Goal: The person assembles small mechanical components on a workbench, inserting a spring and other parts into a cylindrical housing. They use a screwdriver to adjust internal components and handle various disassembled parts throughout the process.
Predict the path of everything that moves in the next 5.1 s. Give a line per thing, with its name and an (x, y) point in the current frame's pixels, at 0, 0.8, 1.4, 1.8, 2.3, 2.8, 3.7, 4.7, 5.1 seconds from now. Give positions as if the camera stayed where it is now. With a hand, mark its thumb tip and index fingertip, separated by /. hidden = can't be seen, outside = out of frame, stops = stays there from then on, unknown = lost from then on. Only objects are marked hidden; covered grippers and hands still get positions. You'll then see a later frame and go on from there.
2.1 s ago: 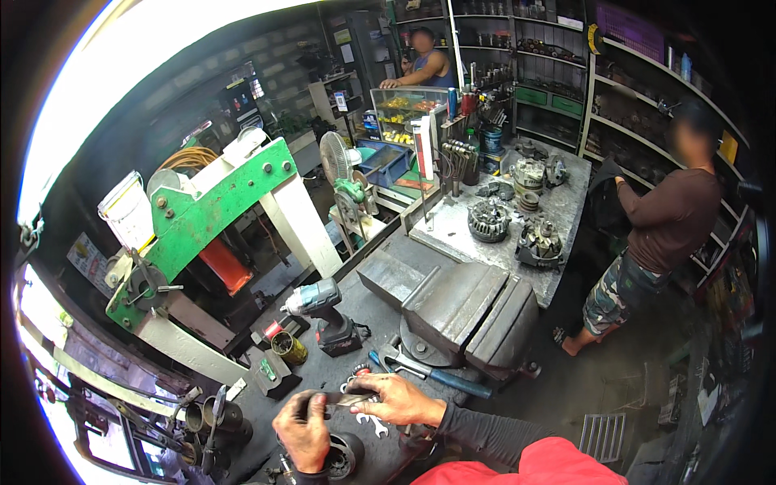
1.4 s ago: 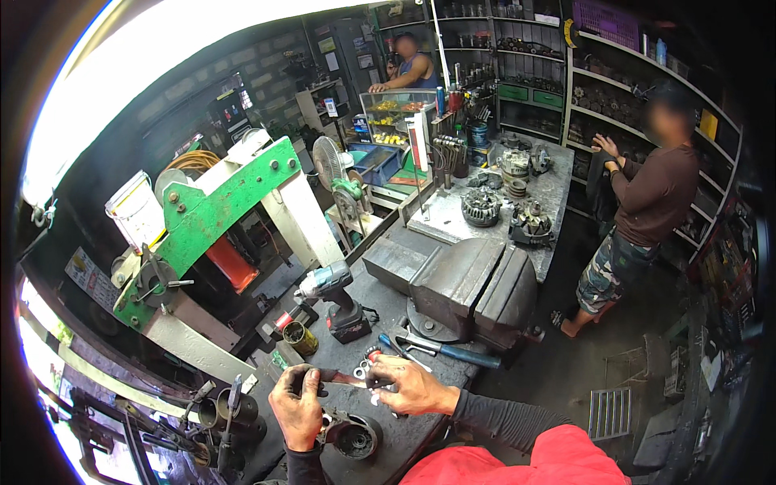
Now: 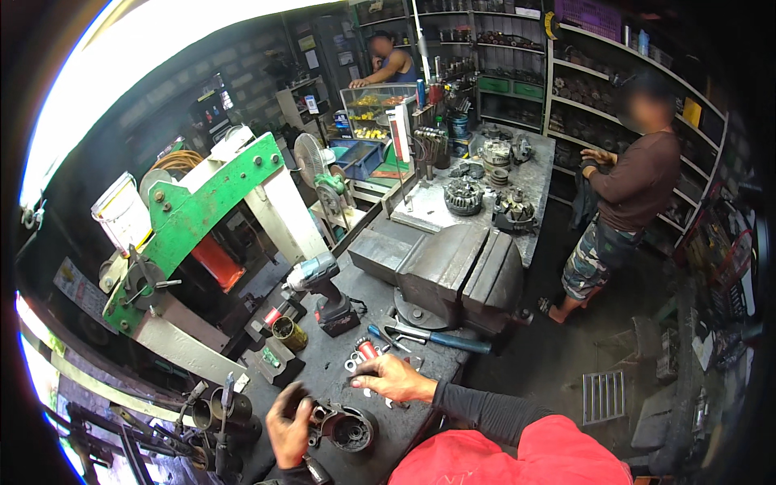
small dark piece of sandpaper: (355, 378) (350, 389) (349, 393) (348, 397) (320, 420) (323, 419) hidden hidden hidden
left hand: (309, 405)/(305, 391) (341, 429)/(330, 410) (342, 433)/(328, 416) (358, 430)/(321, 411) (356, 425)/(318, 406) (358, 425)/(318, 408) (355, 424)/(318, 406) (357, 421)/(322, 403) (357, 419)/(322, 400)
right hand: (351, 385)/(351, 382) (349, 399)/(347, 389) (347, 402)/(346, 392) (348, 402)/(346, 395) (323, 420)/(319, 409) (326, 423)/(324, 415) (320, 421)/(323, 414) (323, 420)/(329, 411) (326, 416)/(334, 407)

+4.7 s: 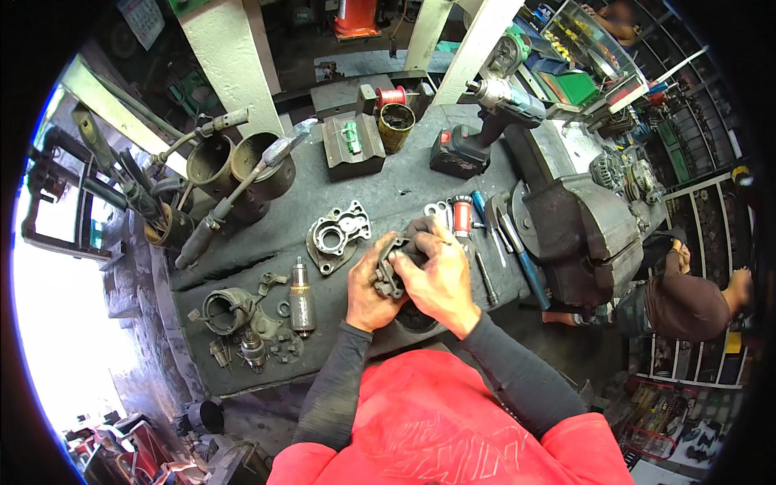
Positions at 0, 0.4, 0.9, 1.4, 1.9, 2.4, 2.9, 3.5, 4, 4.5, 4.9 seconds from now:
dark metal starter motor housing: (396, 283) (399, 277) (399, 274) (402, 274) (406, 276) (399, 275) (410, 267) (417, 269) (420, 269) stops
left hand: (416, 282)/(392, 233) (418, 280)/(395, 230) (419, 278)/(396, 228) (420, 278)/(395, 227) (420, 280)/(397, 227) (427, 277)/(370, 228) (423, 268)/(391, 233) (432, 272)/(398, 231) (431, 267)/(403, 230) (440, 271)/(407, 229) (442, 271)/(406, 229)
right hand: (397, 262)/(408, 254) (401, 258)/(415, 252) (402, 256)/(417, 245) (400, 254)/(417, 244) (415, 257)/(417, 245) (390, 258)/(401, 245) (403, 254)/(409, 242) (412, 252)/(419, 240) (415, 251)/(426, 242) stops

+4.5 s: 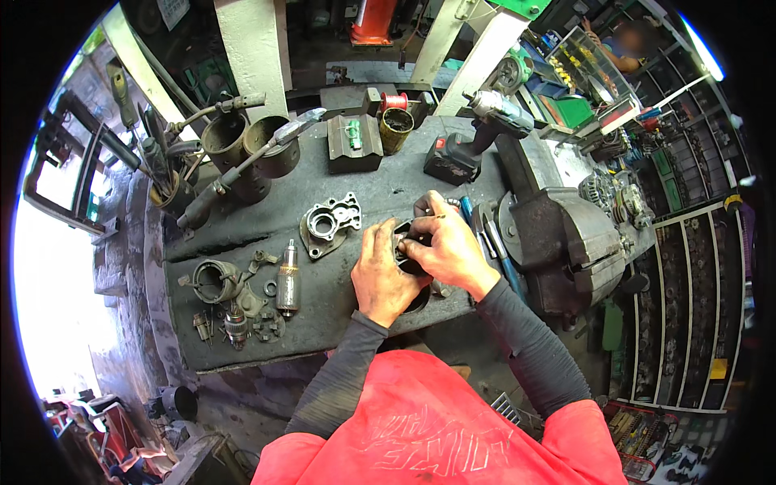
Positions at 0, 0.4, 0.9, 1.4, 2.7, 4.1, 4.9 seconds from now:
small dark piece of sandpaper: hidden hidden hidden hidden (440, 253) (418, 226) (410, 237)
left hand: (423, 265)/(395, 221) (425, 266)/(394, 221) (418, 255)/(393, 221) (414, 251)/(391, 221) (426, 271)/(413, 252) (419, 274)/(391, 214) (419, 264)/(393, 213)
right hand: (404, 243)/(411, 233) (405, 241)/(415, 233) (406, 240)/(418, 235) (404, 237)/(416, 229) (456, 255)/(458, 235) (430, 254)/(417, 232) (429, 260)/(423, 252)

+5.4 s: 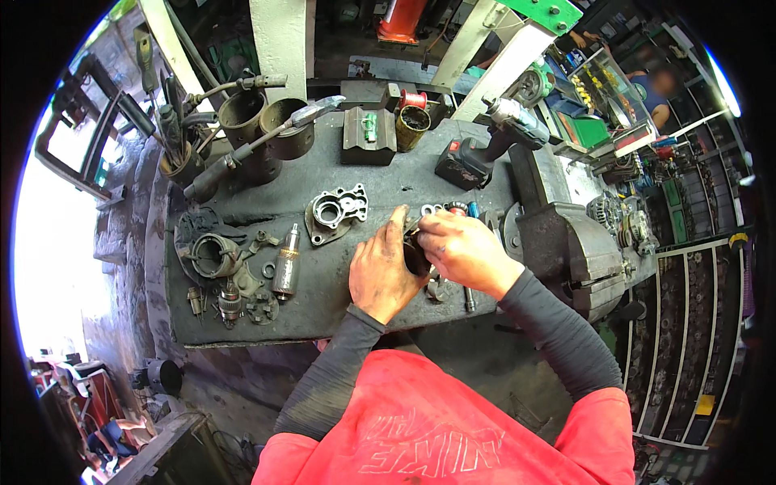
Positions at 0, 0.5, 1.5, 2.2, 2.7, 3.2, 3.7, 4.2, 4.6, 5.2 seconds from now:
dark metal starter motor housing: (415, 251) (419, 252) (396, 236) (390, 266) (389, 263) hidden hidden hidden hidden hidden
small dark piece of sandpaper: (416, 233) (430, 227) (451, 260) (423, 283) (424, 282) hidden hidden hidden hidden hidden
left hand: (422, 270)/(401, 208) (422, 271)/(401, 209) (405, 256)/(389, 205) (373, 292)/(409, 239) (396, 288)/(390, 232) (387, 295)/(396, 238) (370, 274)/(369, 267) (377, 273)/(376, 275) (370, 256)/(368, 257) (387, 250)/(374, 252)
right hand: (430, 254)/(423, 241) (443, 249)/(439, 229) (450, 270)/(447, 259) (417, 289)/(413, 270) (416, 289)/(414, 276) (399, 276)/(400, 260) (384, 288)/(382, 266) (377, 285)/(377, 259) (381, 290)/(404, 223) (361, 291)/(384, 230)

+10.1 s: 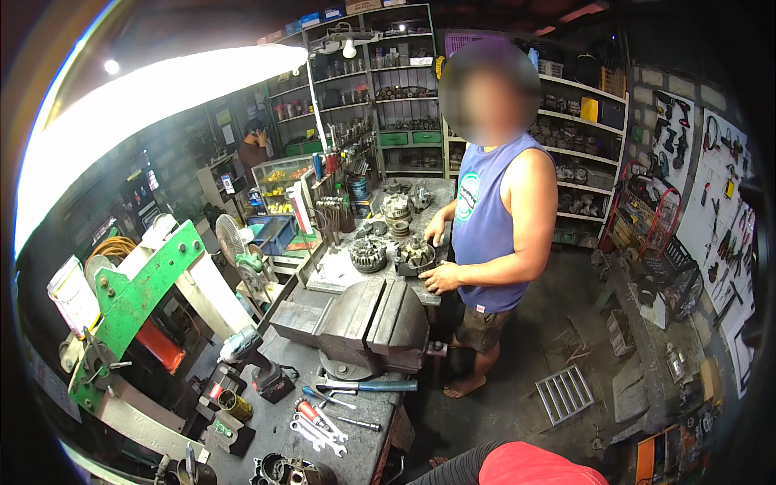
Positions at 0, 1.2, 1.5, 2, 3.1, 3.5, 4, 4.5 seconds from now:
left hand: outside outside outside outside (297, 476)/(286, 475) (294, 478)/(274, 476) (293, 475)/(277, 477) (288, 477)/(278, 482)
right hand: outside outside outside outside outside/(287, 455) outside/(283, 461) outside/(277, 466) outside/(276, 469)

